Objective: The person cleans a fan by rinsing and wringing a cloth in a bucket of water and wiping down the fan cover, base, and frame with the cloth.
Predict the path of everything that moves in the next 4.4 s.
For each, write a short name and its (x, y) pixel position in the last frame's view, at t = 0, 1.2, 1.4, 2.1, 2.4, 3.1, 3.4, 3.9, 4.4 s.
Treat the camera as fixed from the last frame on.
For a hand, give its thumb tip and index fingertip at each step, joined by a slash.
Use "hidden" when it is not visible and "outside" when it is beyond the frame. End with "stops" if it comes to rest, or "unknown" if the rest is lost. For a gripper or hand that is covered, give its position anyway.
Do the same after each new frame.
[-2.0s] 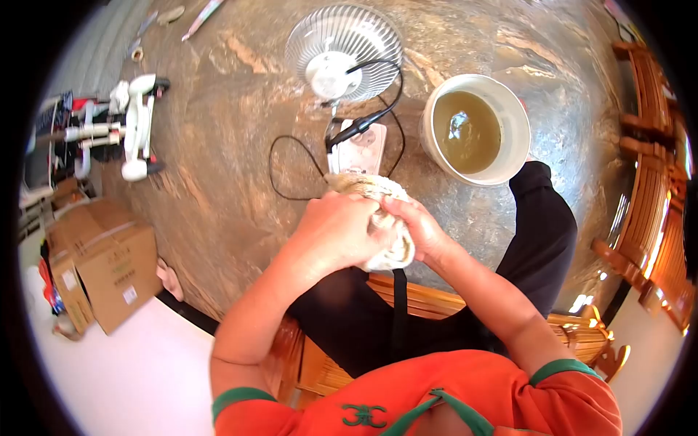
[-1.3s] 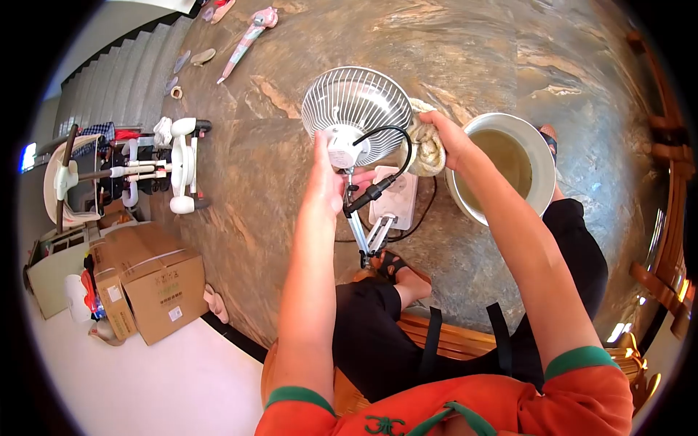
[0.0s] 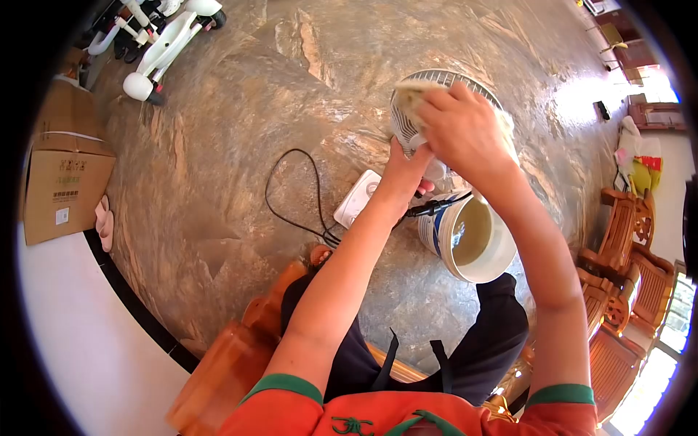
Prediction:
white caged fan on a jointed arm: (436, 122) (454, 121) (460, 116) (468, 141) (475, 154) (482, 152) (461, 132) (464, 165) (468, 147)
cream cleaning cloth: (420, 106) (501, 144) (501, 154) (471, 179) (451, 198) (519, 199) (504, 135) (467, 124) (474, 173)
left hand: (429, 138)/(422, 138) (437, 140)/(433, 148) (431, 137)/(433, 148) (425, 139)/(427, 155) (435, 147)/(437, 160) (447, 156)/(443, 169) (432, 151)/(430, 166) (433, 160)/(431, 172) (435, 157)/(431, 169)
right hand: (431, 131)/(424, 115) (499, 161)/(511, 137) (456, 165)/(455, 152) (476, 166)/(464, 156) (468, 169)/(464, 160) (509, 200)/(503, 189) (506, 149)/(501, 151) (450, 93)/(451, 99) (486, 192)/(476, 195)

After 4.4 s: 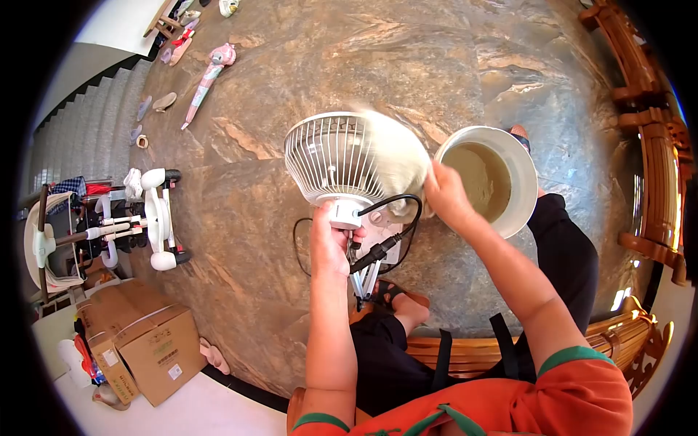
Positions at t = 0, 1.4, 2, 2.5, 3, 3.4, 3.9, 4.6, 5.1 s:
white caged fan on a jointed arm: (347, 162) (344, 161) (352, 168) (340, 164) (366, 161) stops
cream cleaning cloth: (397, 158) (279, 186) (298, 173) (418, 131) (479, 181) (465, 185) (482, 182) (501, 186) (494, 183)
left hand: (325, 202)/(343, 204) (324, 202)/(332, 202) (326, 208)/(343, 200) (330, 198)/(349, 196) (293, 261)/(265, 239) (494, 248)/(494, 230) (464, 168)/(484, 173) (492, 173)/(499, 171) (477, 160)/(481, 162)
right hand: (421, 166)/(421, 173) (314, 216)/(314, 195) (296, 166)/(301, 157) (439, 94)/(434, 98) (479, 158)/(475, 162) (457, 195)/(455, 183) (492, 187)/(490, 177) (501, 158)/(491, 164) (499, 163)/(495, 152)

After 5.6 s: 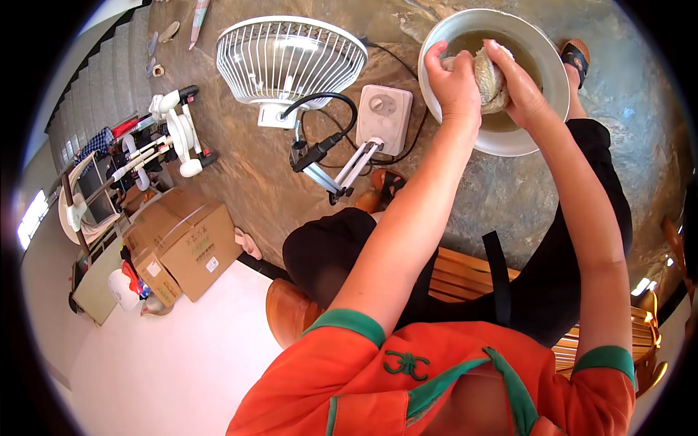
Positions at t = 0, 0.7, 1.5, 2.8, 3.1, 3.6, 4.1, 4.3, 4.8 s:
white caged fan on a jointed arm: (289, 63) (289, 63) (289, 63) (289, 63) (289, 63) (286, 63) (289, 64) (306, 63) (302, 65)
cream cleaning cloth: (490, 78) (507, 79) hidden (453, 145) (414, 137) (384, 81) (322, 114) (330, 120) (411, 62)
left hand: (463, 54)/(448, 46) (511, 76)/(507, 65) (511, 144)/(514, 142) (413, 142)/(425, 133) (421, 185)/(411, 156) (258, 109)/(258, 98) (268, 110)/(259, 99) (280, 109)/(261, 91) (278, 106)/(278, 88)
right hand: (488, 43)/(473, 48) (493, 39)/(486, 51) (471, 85)/(468, 97) (482, 101)/(464, 102) (483, 164)/(444, 122) (383, 64)/(348, 67) (322, 83)/(299, 86) (343, 68)/(315, 68) (357, 94)/(347, 93)

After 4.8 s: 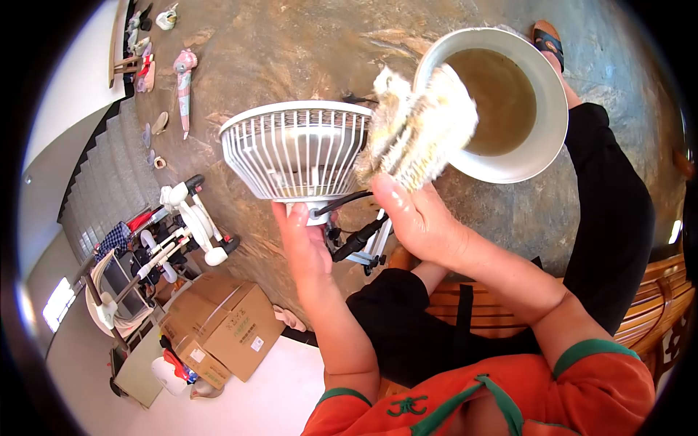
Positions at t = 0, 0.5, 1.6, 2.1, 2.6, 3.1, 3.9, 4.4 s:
white caged fan on a jointed arm: (303, 154) (278, 153) (288, 141) (292, 129) (278, 150) (289, 157) stops
cream cleaning cloth: (417, 128) (310, 73) (372, 262) (266, 261) (290, 225) (294, 208) (300, 228) (440, 234)
left hand: (292, 203)/(285, 180) (290, 201)/(284, 182) (252, 211)/(298, 175) (287, 190)/(330, 185) (285, 208)/(294, 192) (284, 208)/(298, 196) (265, 212)/(315, 187) (258, 212)/(323, 191)
right hand: (374, 182)/(360, 179) (288, 107)/(315, 104) (410, 301)/(377, 286) (300, 273)/(249, 271) (305, 224)/(287, 230) (276, 197)/(257, 195) (328, 244)/(310, 240) (434, 201)/(421, 192)

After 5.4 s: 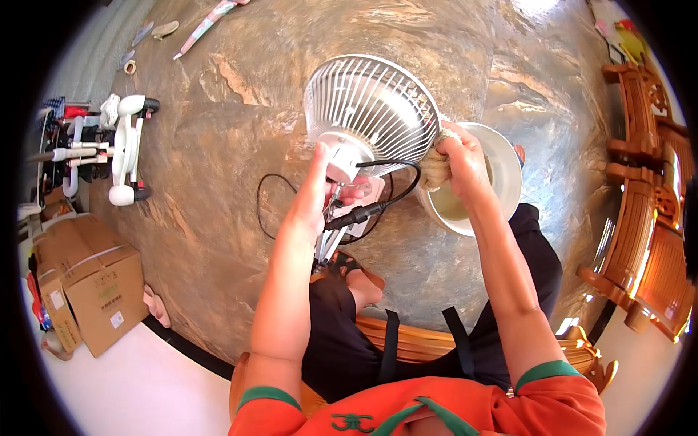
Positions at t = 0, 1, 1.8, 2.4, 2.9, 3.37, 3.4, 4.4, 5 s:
white caged fan on a jointed arm: (369, 116) (344, 193) (357, 222) (369, 231) (374, 230) (372, 224) (372, 224) (372, 225) (384, 223)
cream cleaning cloth: (436, 161) (521, 164) (434, 184) (413, 152) (424, 164) (423, 134) (422, 134) (470, 170) (407, 133)
left hand: (315, 143)/(354, 161) (300, 181)/(325, 167) (319, 197)/(339, 187) (325, 197)/(344, 189) (329, 194)/(348, 186) (332, 191)/(349, 184) stops
right hand: (440, 143)/(424, 123) (534, 202)/(515, 128) (448, 165)/(425, 155) (414, 145)/(415, 135) (431, 164)/(431, 163) (422, 132)/(416, 127) (420, 131)/(413, 120) (465, 198)/(461, 188) (388, 106)/(379, 97)

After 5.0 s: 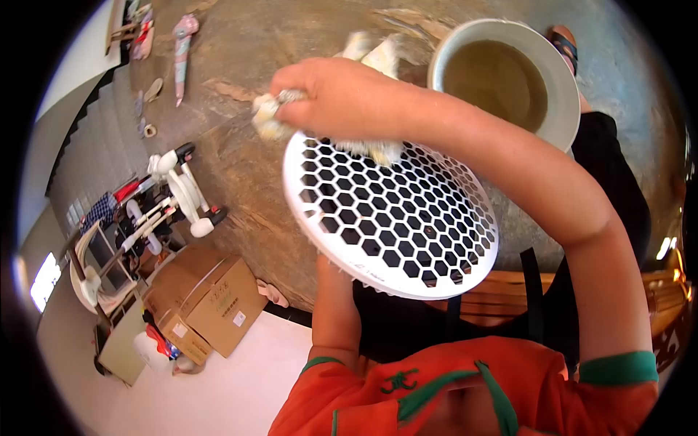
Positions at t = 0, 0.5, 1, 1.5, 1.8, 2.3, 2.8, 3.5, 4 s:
white caged fan on a jointed arm: (389, 205) (352, 195) (340, 178) (353, 207) (360, 203) (373, 198) (392, 191) (375, 171) (332, 218)
cream cleaning cloth: (338, 114) (450, 160) (456, 250) (423, 128) (388, 126) (310, 216) (253, 267) (370, 248) (463, 177)
left hand: (309, 199)/(341, 172) (306, 211)/(337, 182) (309, 186)/(342, 159) (314, 222)/(344, 195) (309, 221)/(340, 192) unknown
right hand: (281, 113)/(280, 99) (436, 124)/(432, 132) (437, 232)/(439, 204) (402, 103)/(399, 108) (350, 99)/(350, 95) (319, 251)/(307, 191) (238, 275)/(216, 222) (404, 270)/(378, 257) (484, 162)/(458, 143)

